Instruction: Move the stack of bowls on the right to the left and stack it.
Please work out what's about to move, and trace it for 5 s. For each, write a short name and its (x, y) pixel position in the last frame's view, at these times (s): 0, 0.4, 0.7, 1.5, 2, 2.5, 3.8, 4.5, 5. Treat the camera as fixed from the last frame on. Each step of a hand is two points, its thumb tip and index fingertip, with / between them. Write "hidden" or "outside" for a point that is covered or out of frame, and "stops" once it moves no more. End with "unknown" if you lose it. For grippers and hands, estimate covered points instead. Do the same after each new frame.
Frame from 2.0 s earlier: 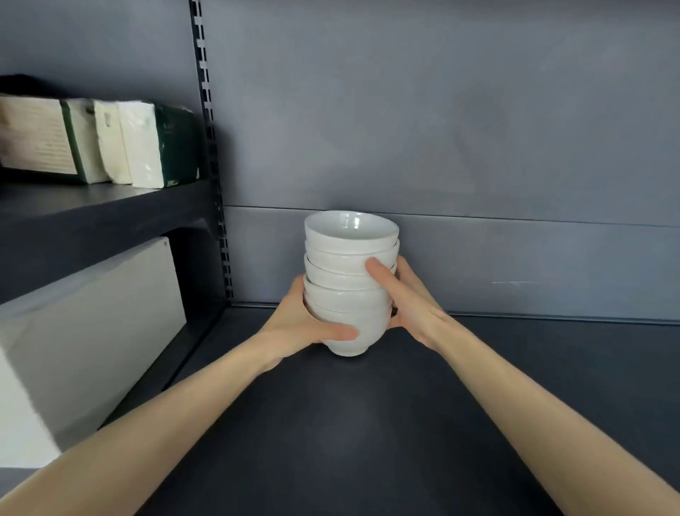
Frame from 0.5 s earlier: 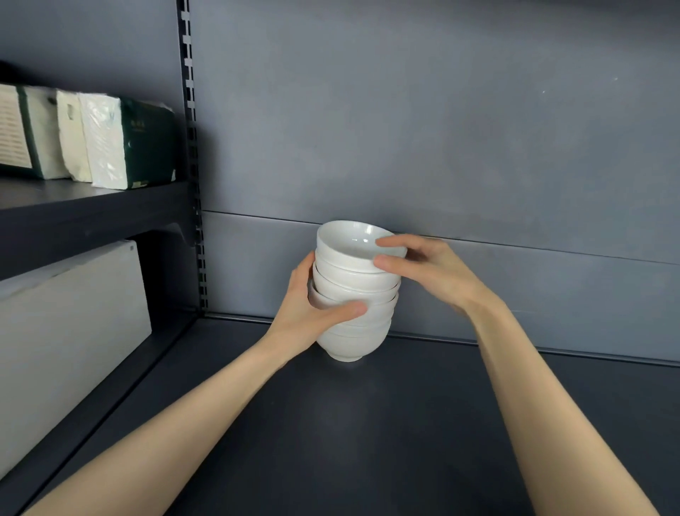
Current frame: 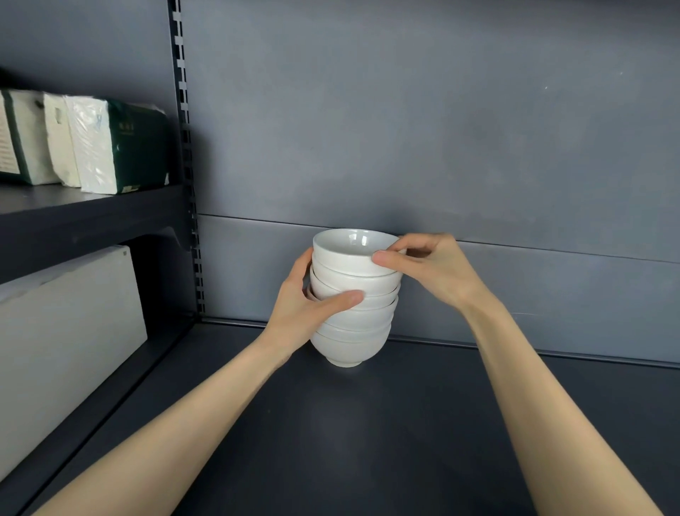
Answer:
stack of white bowls: (355, 297) (355, 297) (354, 297) (354, 298) (352, 298) (351, 295) (351, 296) (342, 292) (328, 280)
left hand: (359, 296)/(336, 245) (359, 295)/(338, 244) (358, 294)/(340, 245) (356, 291)/(343, 249) (359, 328)/(333, 261) (352, 343)/(332, 293) (349, 340)/(335, 299) (340, 344)/(324, 330) (487, 365)/(468, 313)
right hand: (371, 256)/(380, 262) (382, 281)/(380, 244) (379, 280)/(382, 241) (379, 278)/(385, 240) (380, 276)/(399, 223) (366, 322)/(382, 267) (364, 319)/(381, 265) (368, 319)/(386, 267) (563, 373)/(570, 324)

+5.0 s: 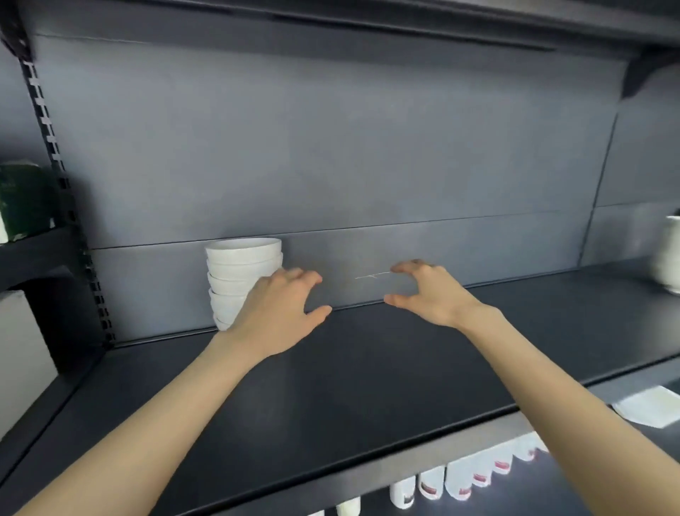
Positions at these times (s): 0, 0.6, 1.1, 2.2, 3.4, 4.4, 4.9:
stack of cream bowls: (668, 255) (668, 255) (668, 255) (647, 265) (630, 266) (603, 281) (478, 277)
left hand: (334, 298)/(324, 271) (666, 294)/(644, 235) outside outside outside outside (647, 313)/(574, 272)
right hand: (386, 294)/(391, 266) outside outside outside outside outside (623, 247)/(554, 237)

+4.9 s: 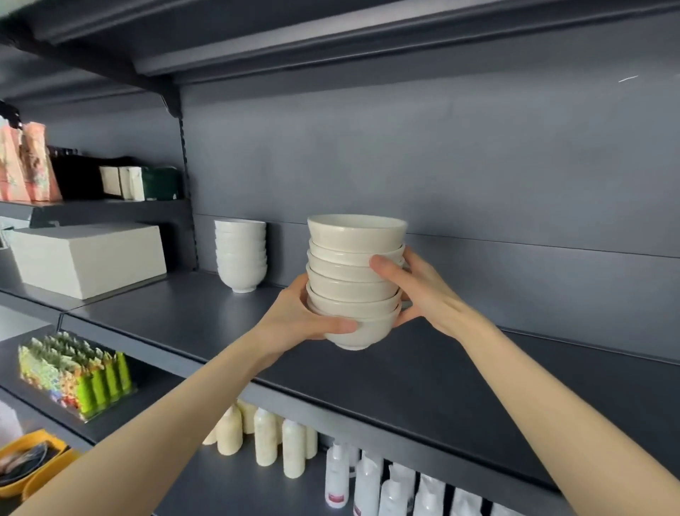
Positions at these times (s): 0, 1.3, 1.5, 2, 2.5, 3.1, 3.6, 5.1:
stack of cream bowls: (355, 281) (274, 267) (274, 265) (282, 260) (282, 259) (283, 259) (284, 259) hidden
left hand: (357, 330)/(345, 277) (260, 295)/(276, 267) (262, 292)/(277, 264) (270, 284)/(278, 261) (272, 283)/(277, 264) (271, 282)/(275, 262) (270, 282)/(276, 262) (595, 334)/(608, 260)
right hand: (365, 259)/(375, 247) (270, 256)/(294, 250) (267, 254)/(296, 250) (273, 252)/(303, 246) (273, 254)/(305, 246) (279, 255)/(304, 243) (280, 256)/(305, 244) outside

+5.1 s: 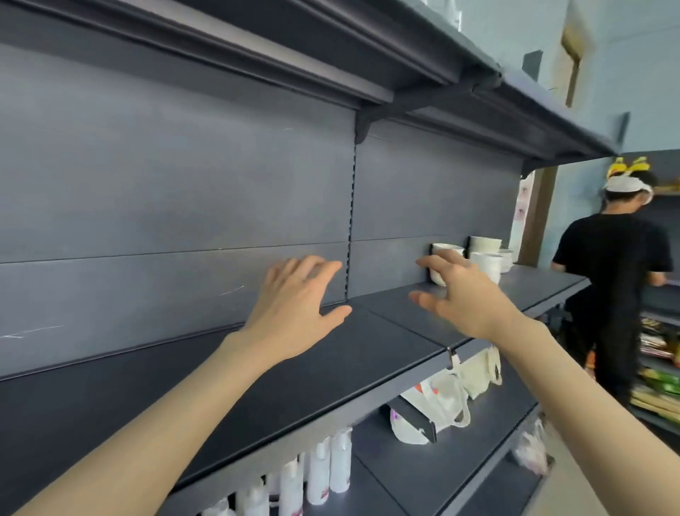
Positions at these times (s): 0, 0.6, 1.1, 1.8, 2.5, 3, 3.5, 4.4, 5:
left hand: (353, 298)/(341, 252) (477, 260)/(468, 232) (517, 257)/(506, 238) (526, 244)/(509, 233) (509, 247)/(495, 233) (500, 244)/(479, 241) (506, 245)/(483, 242) (509, 247)/(485, 243) (510, 248)/(491, 242)
right hand: (408, 290)/(415, 257) (520, 259)/(522, 236) (553, 252)/(554, 232) (534, 247)/(530, 233) (508, 258)/(499, 245) (502, 264)/(491, 250) (504, 267)/(495, 252) (503, 269)/(491, 257) (510, 265)/(495, 255)

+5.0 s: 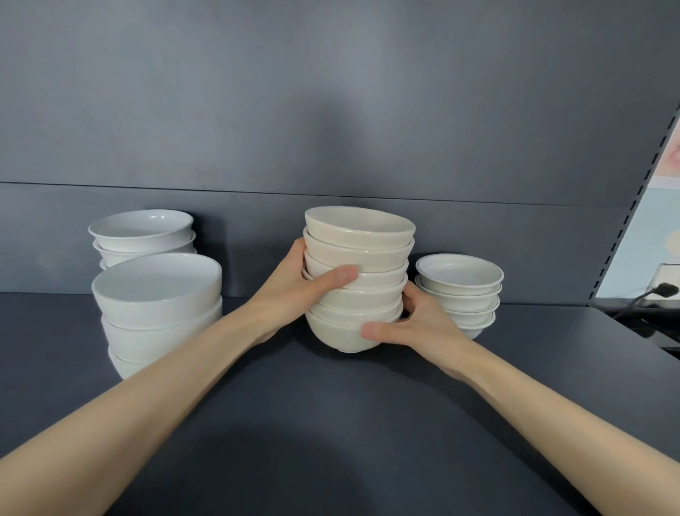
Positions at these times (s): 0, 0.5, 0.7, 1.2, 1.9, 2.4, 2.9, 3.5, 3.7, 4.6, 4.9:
stack of cream bowls: (357, 279) (379, 303) (343, 356) outside hidden hidden outside outside outside outside outside
left hand: (360, 273)/(337, 238) (404, 323)/(350, 246) (376, 457)/(302, 303) unknown
right hand: (358, 335)/(367, 281) (409, 419)/(395, 312) outside/(367, 375) unknown

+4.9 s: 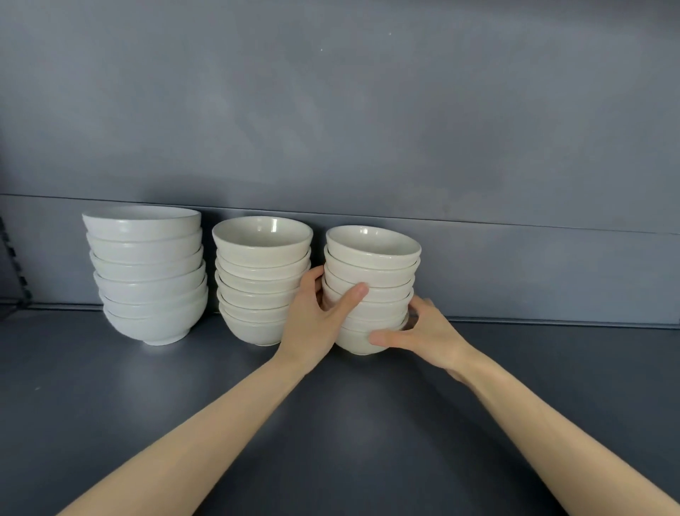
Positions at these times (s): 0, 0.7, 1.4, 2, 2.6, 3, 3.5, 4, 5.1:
stack of cream bowls: (370, 288) (365, 285) (363, 283) (356, 281) (346, 281) (346, 281) hidden hidden hidden
left hand: (366, 287)/(338, 260) (360, 286)/(336, 261) (355, 289)/(339, 262) (352, 303)/(338, 292) (603, 321)/(573, 256) outside outside outside outside
right hand: (372, 337)/(383, 294) (376, 327)/(387, 288) (374, 326)/(386, 287) (385, 334)/(395, 296) outside outside outside outside outside

